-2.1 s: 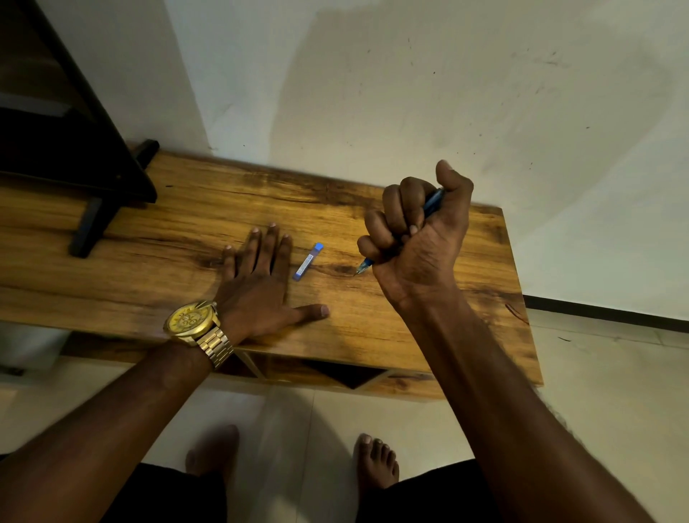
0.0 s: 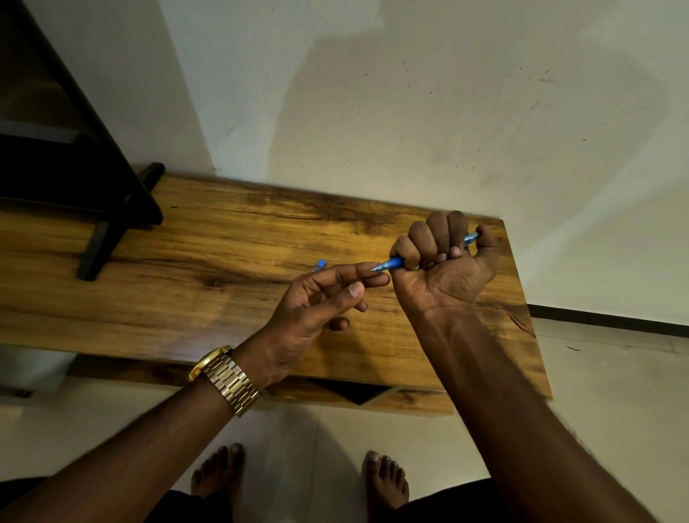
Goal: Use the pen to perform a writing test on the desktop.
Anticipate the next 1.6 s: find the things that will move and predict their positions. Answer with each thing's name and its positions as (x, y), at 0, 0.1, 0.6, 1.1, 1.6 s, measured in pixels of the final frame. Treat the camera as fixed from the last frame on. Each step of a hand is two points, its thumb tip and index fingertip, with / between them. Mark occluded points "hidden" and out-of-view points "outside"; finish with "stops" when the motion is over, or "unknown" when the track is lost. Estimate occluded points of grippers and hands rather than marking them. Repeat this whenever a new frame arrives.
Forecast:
blue pen: hidden (427, 252) (422, 254) (408, 258) (372, 245)
left hand: (362, 281)/(376, 263) (359, 285)/(374, 264) (354, 276)/(366, 266) (359, 290)/(362, 282) (321, 261)/(324, 252)

